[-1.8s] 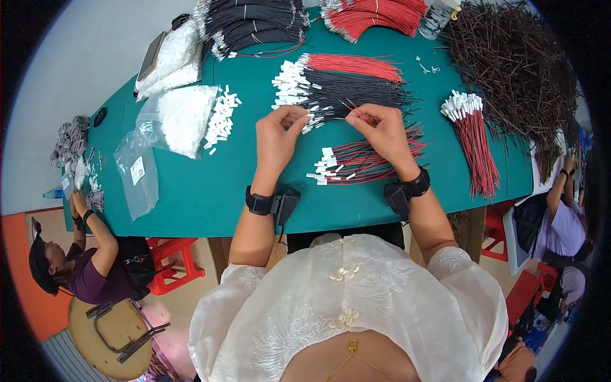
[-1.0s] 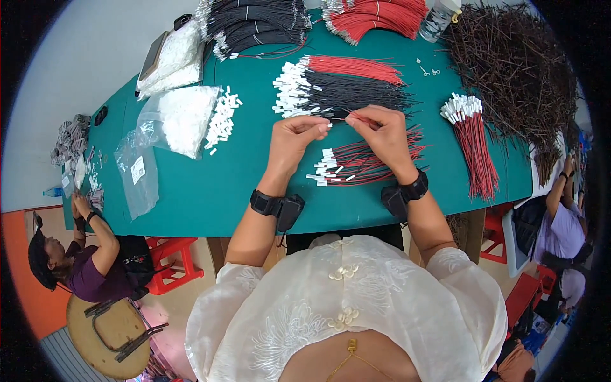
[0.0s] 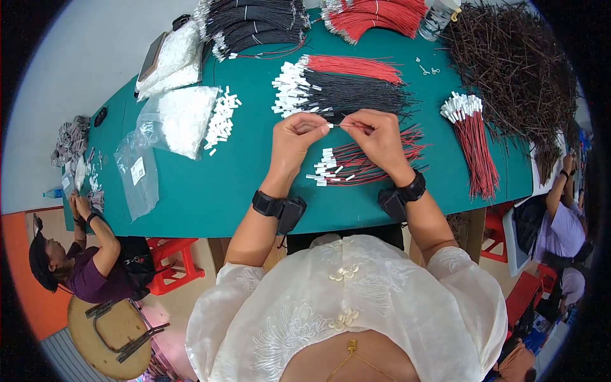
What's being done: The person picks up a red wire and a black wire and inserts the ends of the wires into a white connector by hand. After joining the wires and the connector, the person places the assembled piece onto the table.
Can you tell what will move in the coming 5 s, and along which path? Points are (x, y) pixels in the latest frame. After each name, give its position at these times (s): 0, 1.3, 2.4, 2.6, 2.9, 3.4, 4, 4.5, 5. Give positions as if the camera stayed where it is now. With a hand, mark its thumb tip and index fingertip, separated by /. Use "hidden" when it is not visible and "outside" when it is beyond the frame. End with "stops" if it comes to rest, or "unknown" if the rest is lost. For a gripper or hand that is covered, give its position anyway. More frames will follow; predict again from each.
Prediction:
left hand: (327, 129)/(324, 121) (293, 101)/(293, 90) (323, 122)/(325, 118) (326, 124)/(327, 121) (326, 123)/(327, 121) (327, 124)/(328, 121) (325, 122)/(328, 118) (321, 120)/(327, 116) (322, 122)/(323, 113)

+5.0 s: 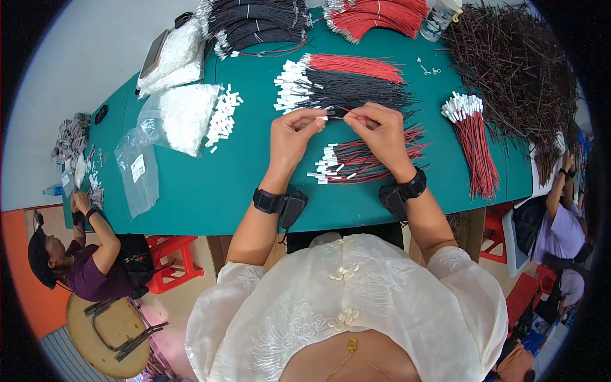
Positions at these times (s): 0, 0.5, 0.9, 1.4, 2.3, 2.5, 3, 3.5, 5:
small bunch of red wires: (368, 120) (366, 124) (365, 126) (363, 124) (438, 89) (379, 110) (353, 109) (373, 124) (392, 123)
black wire with white connector: (351, 119) (355, 123) (358, 127) (358, 123) (375, 140) (374, 143) hidden hidden hidden
left hand: (324, 120)/(324, 111) (327, 126)/(326, 116) (330, 129)/(328, 120) (326, 125)/(325, 117) (334, 136)/(332, 132) (333, 134)/(332, 125) (309, 116)/(298, 92) (306, 114)/(301, 107) (317, 143)/(314, 138)
right hand: (349, 119)/(350, 115) (346, 122)/(348, 118) (345, 124)/(346, 121) (343, 123)/(341, 117) (428, 82)/(423, 76) (378, 106)/(375, 99) (348, 114)/(347, 104) (363, 128)/(364, 120) (396, 132)/(394, 126)

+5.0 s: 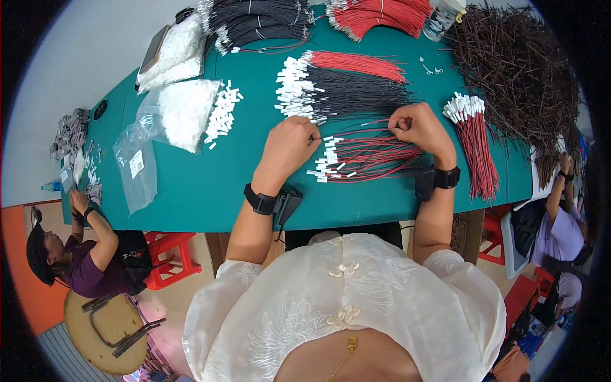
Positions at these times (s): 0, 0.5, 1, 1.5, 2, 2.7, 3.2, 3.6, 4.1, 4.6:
small bunch of red wires: (393, 122) (373, 141) (368, 115) (360, 121) (370, 119) (372, 123) (371, 121) (370, 121) (366, 125) (365, 125)
black wire with white connector: (355, 132) (353, 117) (354, 112) (348, 120) (356, 117) (357, 120) (358, 119) (358, 120) (360, 125) (360, 125)
left hand: (318, 140)/(314, 135) (322, 128)/(319, 126) (326, 121)/(322, 116) (312, 133)/(308, 126) (323, 121)/(326, 116) (322, 120)/(327, 114) (326, 120)/(328, 114) (326, 122)/(327, 115) (330, 127)/(330, 121) (331, 127)/(330, 122)
right hand: (397, 131)/(395, 125) (367, 148)/(369, 137) (367, 123)/(367, 112) (354, 121)/(351, 116) (353, 119)/(353, 114) (352, 121)/(353, 115) (354, 118)/(355, 113) (353, 120)/(355, 114) (348, 123)/(351, 117) (347, 126)/(350, 120)

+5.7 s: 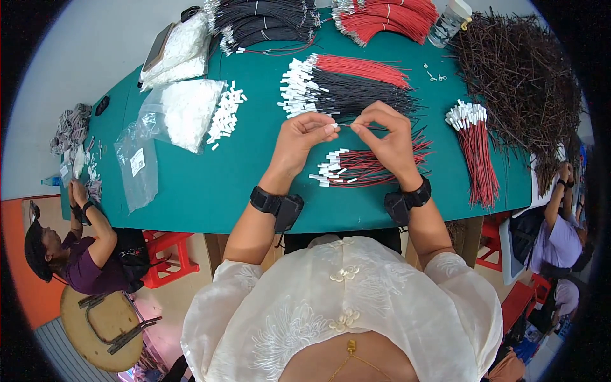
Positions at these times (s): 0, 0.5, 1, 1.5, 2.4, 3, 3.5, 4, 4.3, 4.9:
small bunch of red wires: hidden (370, 130) (369, 132) (370, 133) (375, 148) hidden hidden hidden hidden hidden
black wire with white connector: (363, 127) (364, 129) (364, 131) (366, 132) (370, 148) hidden hidden hidden hidden hidden
bunch of red wires: hidden hidden hidden hidden hidden (366, 63) (365, 52) (363, 69) (365, 124) (362, 120)
left hand: (331, 127)/(333, 121) (334, 128)/(335, 124) (333, 130)/(333, 125) (336, 131)/(338, 127) (332, 141)/(329, 137) (335, 138)/(331, 135) (334, 138)/(331, 135) (331, 118)/(332, 110) (339, 127)/(345, 122) (323, 121)/(319, 114)

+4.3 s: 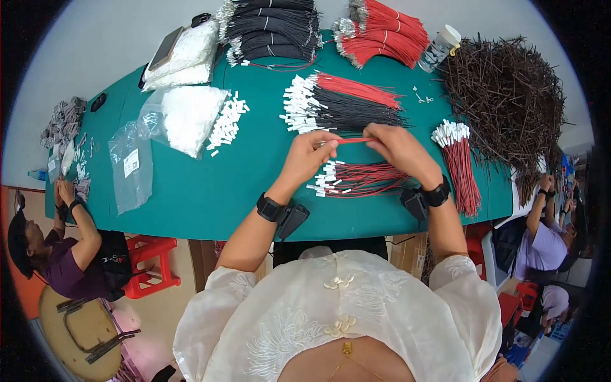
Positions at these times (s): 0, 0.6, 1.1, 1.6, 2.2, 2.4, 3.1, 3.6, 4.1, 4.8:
black wire with white connector: hidden hidden (331, 140) (349, 138) (353, 144) (353, 145) (355, 144) (355, 144) (355, 144) (357, 149)
left hand: (336, 142)/(341, 138) (321, 136)/(318, 129) (291, 151)/(286, 147) (322, 141)/(321, 137) (328, 141)/(330, 139) stops
right hand: (370, 143)/(369, 135) (353, 139)/(355, 137) (351, 137)/(353, 139) (348, 140)/(351, 141) (346, 145)/(350, 144) (345, 145)/(350, 145) (351, 143)/(354, 138) (349, 143)/(354, 140) stops

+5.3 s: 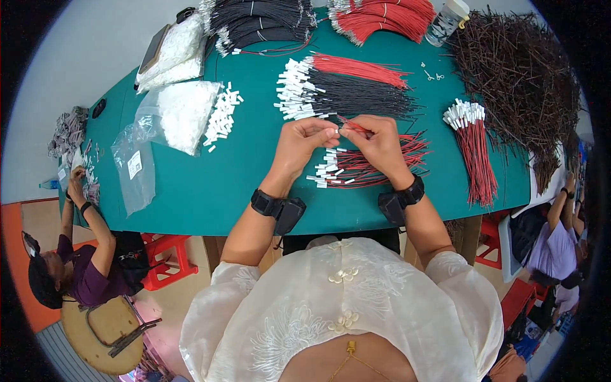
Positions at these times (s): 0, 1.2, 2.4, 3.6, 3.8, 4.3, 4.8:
left hand: (332, 129)/(335, 126) (337, 136)/(339, 133) (327, 128)/(328, 126) (314, 131)/(312, 126) (314, 128)/(314, 123) (321, 122)/(326, 120) (322, 123)/(326, 118)

